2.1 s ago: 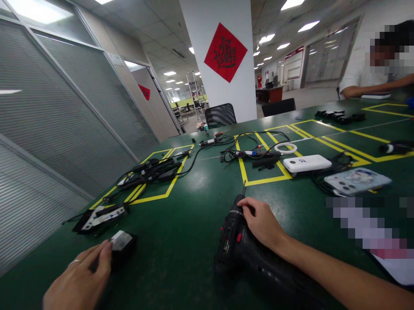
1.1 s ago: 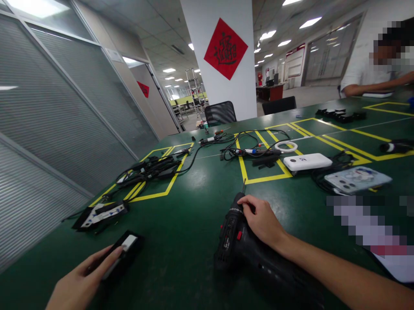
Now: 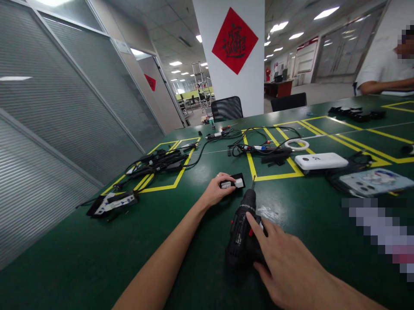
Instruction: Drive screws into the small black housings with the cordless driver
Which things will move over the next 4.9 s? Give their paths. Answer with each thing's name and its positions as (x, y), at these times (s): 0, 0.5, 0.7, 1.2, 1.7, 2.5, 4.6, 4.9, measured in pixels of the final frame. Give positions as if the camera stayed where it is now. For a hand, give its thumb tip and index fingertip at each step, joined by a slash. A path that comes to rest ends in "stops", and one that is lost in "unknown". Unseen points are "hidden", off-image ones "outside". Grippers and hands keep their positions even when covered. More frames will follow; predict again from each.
black and red cordless driver: (246, 236) (246, 236) (246, 236) (246, 236) (246, 233) (270, 213) hidden (284, 218)
right hand: (260, 259)/(248, 214) (261, 255)/(248, 210) (261, 257)/(249, 212) (261, 260)/(248, 213) (263, 257)/(248, 214) (276, 231)/(270, 190) unknown

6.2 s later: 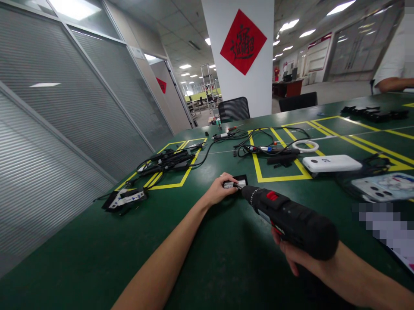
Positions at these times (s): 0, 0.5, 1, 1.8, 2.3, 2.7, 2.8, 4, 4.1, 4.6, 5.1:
black and red cordless driver: (292, 223) (290, 218) (288, 214) (289, 216) (283, 220) (284, 220) (284, 221) (283, 221) (284, 221) (286, 219) (288, 218)
right hand: (278, 245)/(272, 213) (281, 244)/(276, 241) (278, 238)/(272, 233) (282, 245)/(274, 243) (277, 246)/(268, 201) (277, 246)/(268, 200) (277, 246)/(268, 201) (277, 247)/(269, 198) (277, 249)/(270, 199) (280, 246)/(268, 222) (280, 245)/(272, 236)

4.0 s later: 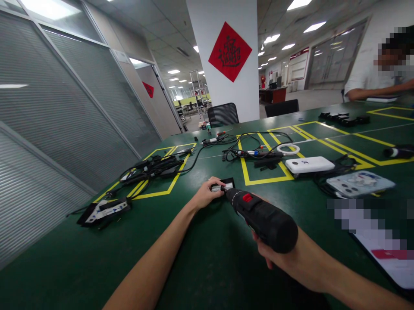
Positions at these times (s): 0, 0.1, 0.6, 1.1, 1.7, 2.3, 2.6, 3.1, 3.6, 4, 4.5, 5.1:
right hand: (258, 246)/(252, 200) (259, 248)/(253, 201) (261, 245)/(251, 223) (261, 244)/(254, 236) (266, 246)/(257, 235) (263, 242)/(260, 241) (262, 245)/(259, 242) (263, 244)/(257, 240) (263, 251)/(256, 242) (262, 241)/(251, 209) (261, 243)/(250, 206) (262, 245)/(252, 227)

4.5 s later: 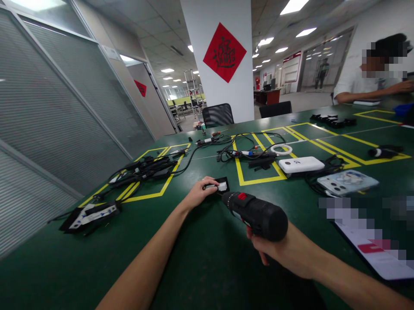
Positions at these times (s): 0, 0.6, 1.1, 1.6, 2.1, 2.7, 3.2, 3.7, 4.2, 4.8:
right hand: (254, 243)/(244, 206) (255, 245)/(245, 228) (253, 244)/(247, 203) (252, 244)/(248, 201) (252, 245)/(245, 210) (253, 245)/(248, 238) (254, 245)/(247, 235) (253, 244)/(247, 230) (254, 243)/(249, 202) (253, 243)/(247, 203)

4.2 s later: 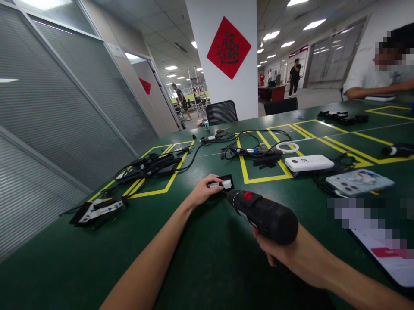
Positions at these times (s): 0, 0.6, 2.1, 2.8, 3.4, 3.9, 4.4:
right hand: (261, 243)/(255, 201) (260, 244)/(253, 202) (255, 238)/(250, 235) (257, 238)/(246, 220) (256, 236)/(249, 199) (257, 236)/(249, 206) (256, 233)/(247, 209)

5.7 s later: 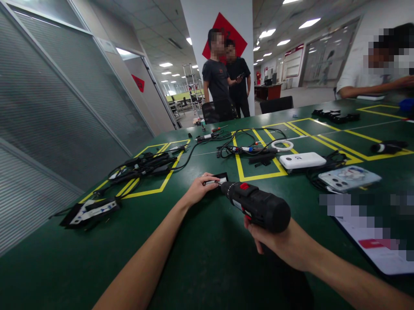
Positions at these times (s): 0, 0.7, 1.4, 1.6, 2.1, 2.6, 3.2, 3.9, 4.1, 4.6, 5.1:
right hand: (249, 229)/(243, 222) (248, 228)/(243, 215) (248, 227)/(246, 225) (250, 229)/(247, 228) (249, 227)/(248, 229) (248, 229)/(245, 225) (253, 228)/(249, 227) (250, 231)/(248, 230) stops

